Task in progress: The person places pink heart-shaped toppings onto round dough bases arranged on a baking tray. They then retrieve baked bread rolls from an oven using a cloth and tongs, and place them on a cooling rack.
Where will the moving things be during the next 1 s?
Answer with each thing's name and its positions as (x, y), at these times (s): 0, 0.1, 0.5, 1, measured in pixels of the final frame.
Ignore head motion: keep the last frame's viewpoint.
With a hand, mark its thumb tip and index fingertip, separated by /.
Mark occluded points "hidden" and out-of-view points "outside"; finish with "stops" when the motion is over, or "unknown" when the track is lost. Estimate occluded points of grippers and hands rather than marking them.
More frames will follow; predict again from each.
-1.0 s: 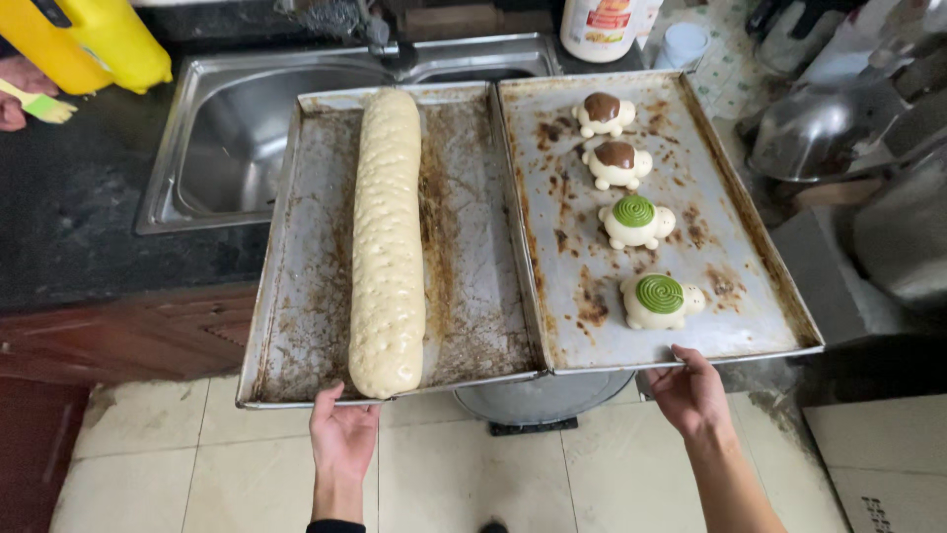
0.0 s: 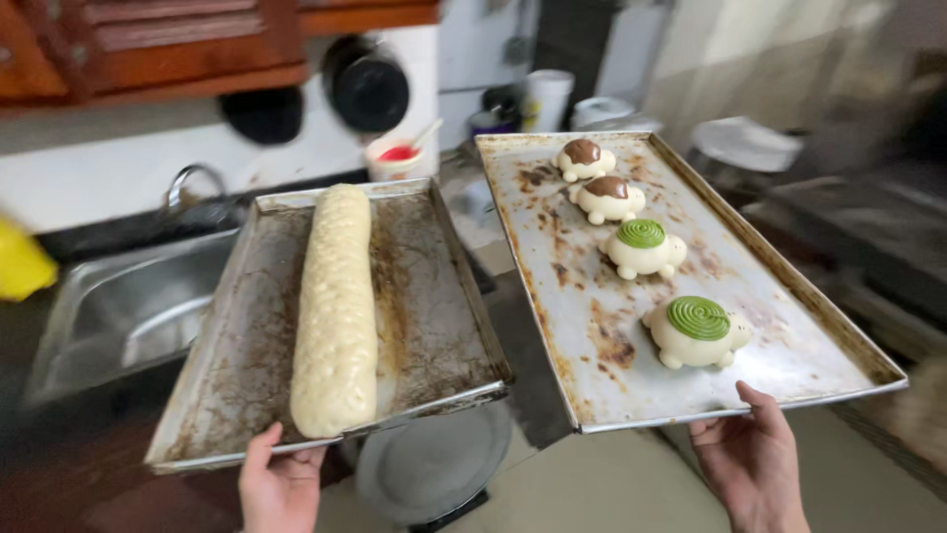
metal baking tray with long dough loaf: (340, 311) (354, 293) (546, 270) (764, 261)
metal baking tray with four turtle-shaped buns: (651, 266) (706, 278) outside outside
left hand: (274, 424)/(290, 411) (280, 410)/(294, 393) (443, 370)/(444, 334) (636, 308)/(639, 295)
right hand: (747, 388)/(732, 369) (815, 416)/(798, 393) outside outside

